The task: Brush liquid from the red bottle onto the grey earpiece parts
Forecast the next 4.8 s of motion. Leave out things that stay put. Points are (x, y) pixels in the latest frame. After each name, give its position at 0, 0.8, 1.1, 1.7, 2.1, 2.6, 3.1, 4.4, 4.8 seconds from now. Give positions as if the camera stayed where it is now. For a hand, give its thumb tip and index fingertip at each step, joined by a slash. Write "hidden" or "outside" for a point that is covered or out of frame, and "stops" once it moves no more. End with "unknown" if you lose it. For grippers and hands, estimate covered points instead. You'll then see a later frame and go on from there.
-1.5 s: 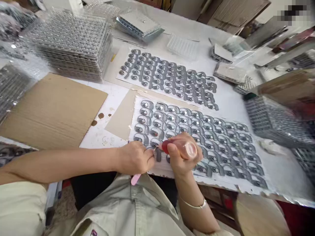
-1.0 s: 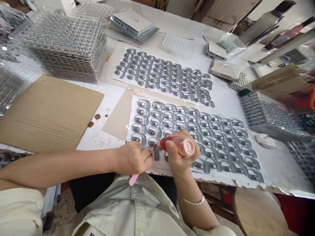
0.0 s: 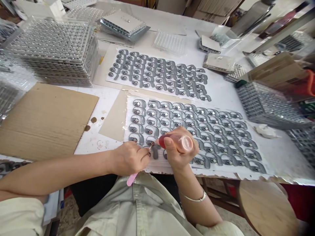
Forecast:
red squeeze bottle: (175, 142) (182, 148) (181, 148) (180, 149) (180, 150) (180, 151) (181, 153) (176, 154) (174, 154)
pink-handled brush: (138, 167) (138, 166) (137, 166) (137, 164) (137, 163) (137, 161) (136, 154) (135, 143) (136, 141)
left hand: (146, 158)/(145, 157) (146, 157)/(143, 159) (146, 158)/(143, 158) (144, 155)/(142, 157) (144, 155)/(141, 156) (145, 153)/(144, 155) (146, 151)/(145, 153) (144, 145)/(145, 146) (145, 146)/(145, 146)
right hand: (164, 137)/(167, 140) (171, 143)/(175, 139) (169, 142)/(174, 140) (168, 143)/(173, 141) (168, 144)/(172, 143) (165, 146)/(171, 144) (168, 146)/(172, 144) (163, 150)/(167, 146) (163, 151)/(166, 146)

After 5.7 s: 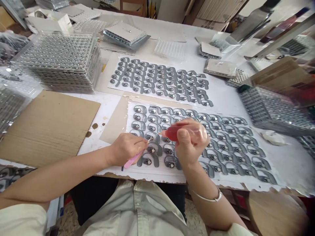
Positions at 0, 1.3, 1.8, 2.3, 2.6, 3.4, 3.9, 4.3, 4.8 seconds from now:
red squeeze bottle: (184, 133) (167, 134) (172, 134) (169, 134) (168, 135) (170, 135) (174, 136) (171, 136) (171, 138)
left hand: (145, 145)/(146, 148) (145, 149)/(142, 151) (145, 149)/(140, 153) (145, 149)/(141, 152) (144, 148)/(141, 152) (143, 148)/(141, 152) (143, 147)/(141, 151) (144, 148)/(142, 151) (144, 147)/(144, 148)
right hand: (179, 130)/(175, 129) (156, 132)/(161, 136) (161, 130)/(164, 132) (158, 131)/(161, 135) (157, 131)/(161, 134) (158, 132)/(162, 133) (162, 132)/(167, 136) (160, 132)/(164, 134) (158, 134)/(163, 137)

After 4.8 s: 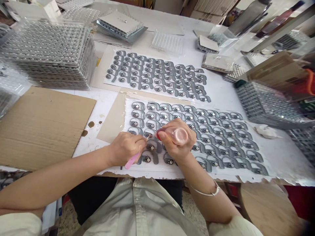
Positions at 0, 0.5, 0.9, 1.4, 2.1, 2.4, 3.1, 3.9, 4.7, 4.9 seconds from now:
red squeeze bottle: (172, 135) (172, 136) (171, 137) (171, 137) (170, 136) (170, 136) (169, 135) (204, 106) (173, 119) (172, 119)
pink-handled brush: (137, 155) (135, 150) (133, 144) (132, 140) (131, 135) (131, 134) (130, 133) (141, 139) (143, 147) (142, 147)
left hand: (143, 145)/(143, 146) (142, 143)/(144, 145) (143, 140)/(144, 142) (144, 140)/(144, 141) (143, 137)/(143, 138) (143, 137)/(143, 137) (143, 136)/(143, 136) (149, 133)/(152, 133) (149, 136)/(148, 137) (149, 136)/(148, 137)
right hand: (158, 131)/(164, 134) (159, 132)/(165, 136) (157, 133)/(163, 136) (157, 133)/(162, 136) (156, 132)/(161, 135) (157, 133)/(162, 135) (156, 132)/(160, 135) (195, 103)/(193, 102) (161, 117)/(166, 120) (159, 118)/(166, 120)

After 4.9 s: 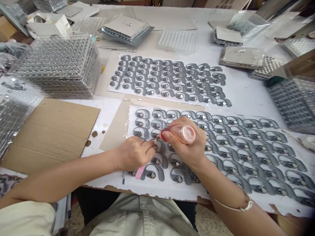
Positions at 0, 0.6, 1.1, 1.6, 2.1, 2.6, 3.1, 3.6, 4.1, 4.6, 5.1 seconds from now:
red squeeze bottle: (178, 134) (178, 134) (179, 135) (181, 137) (182, 136) (181, 137) (181, 138) (181, 139) (181, 140) (180, 141) (178, 141)
pink-handled brush: (145, 162) (145, 161) (145, 161) (145, 160) (144, 160) (145, 160) (143, 159) (143, 154) (141, 148) (140, 144) (139, 143)
left hand: (152, 150)/(152, 150) (152, 149)/(149, 151) (152, 148)/(150, 150) (151, 148)/(149, 151) (151, 149)/(150, 150) (152, 148)/(148, 150) (150, 148)/(147, 149) (149, 145)/(151, 146) (148, 143)/(152, 145) stops
right hand: (163, 131)/(170, 134) (163, 131)/(169, 134) (163, 132)/(170, 135) (165, 133)/(171, 135) (166, 132)/(172, 134) (165, 133)/(172, 136) (165, 134)/(173, 137) (165, 135)/(171, 138) (165, 135)/(172, 138) (164, 136)/(171, 140) (163, 136)/(169, 141)

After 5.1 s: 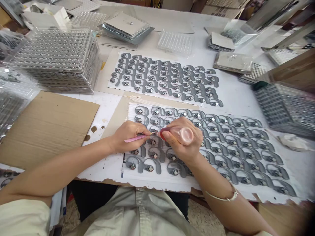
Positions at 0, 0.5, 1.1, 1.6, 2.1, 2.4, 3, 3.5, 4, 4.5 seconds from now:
red squeeze bottle: (177, 135) (177, 134) (277, 112) (314, 142) (239, 99) (202, 103) (180, 117) (175, 118) (175, 119) (178, 118)
pink-handled brush: (138, 138) (138, 137) (133, 112) (137, 102) (142, 114) (143, 140) (144, 147) stops
white sheet of grey earpiece parts: (197, 148) (197, 148) (207, 152) (202, 146) (196, 149) stops
left hand: (149, 137)/(150, 138) (150, 137)/(150, 138) (149, 113)/(147, 112) (147, 107)/(144, 106) (153, 111)/(152, 111) (154, 131)/(155, 132) (154, 134)/(148, 139) (155, 133)/(147, 139) (155, 133)/(146, 140) (152, 134)/(146, 141)
right hand: (162, 131)/(168, 135) (162, 131)/(168, 134) (309, 89)/(271, 109) outside/(290, 150) (257, 85)/(228, 100) (198, 95)/(192, 99) (168, 116)/(173, 114) (162, 119)/(168, 116) stops

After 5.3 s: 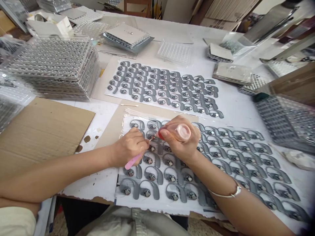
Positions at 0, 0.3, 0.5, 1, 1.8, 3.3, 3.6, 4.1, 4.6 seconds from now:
red squeeze bottle: (174, 132) (175, 134) (175, 135) (179, 135) (177, 137) (175, 140) (174, 140) (173, 141) (172, 142)
pink-handled brush: (138, 155) (137, 155) (137, 155) (136, 151) (136, 151) (133, 138) (133, 136) stops
left hand: (148, 146)/(144, 152) (147, 146)/(144, 152) (147, 145)/(145, 151) (147, 145)/(145, 150) (147, 145)/(147, 149) (147, 140)/(146, 142) stops
right hand: (161, 129)/(167, 130) (160, 131)/(167, 133) (160, 132)/(167, 135) (165, 132)/(171, 135) (162, 133)/(168, 136) (161, 138)/(166, 139) (160, 138)/(165, 138) (160, 139)/(164, 139) (158, 140)/(163, 135)

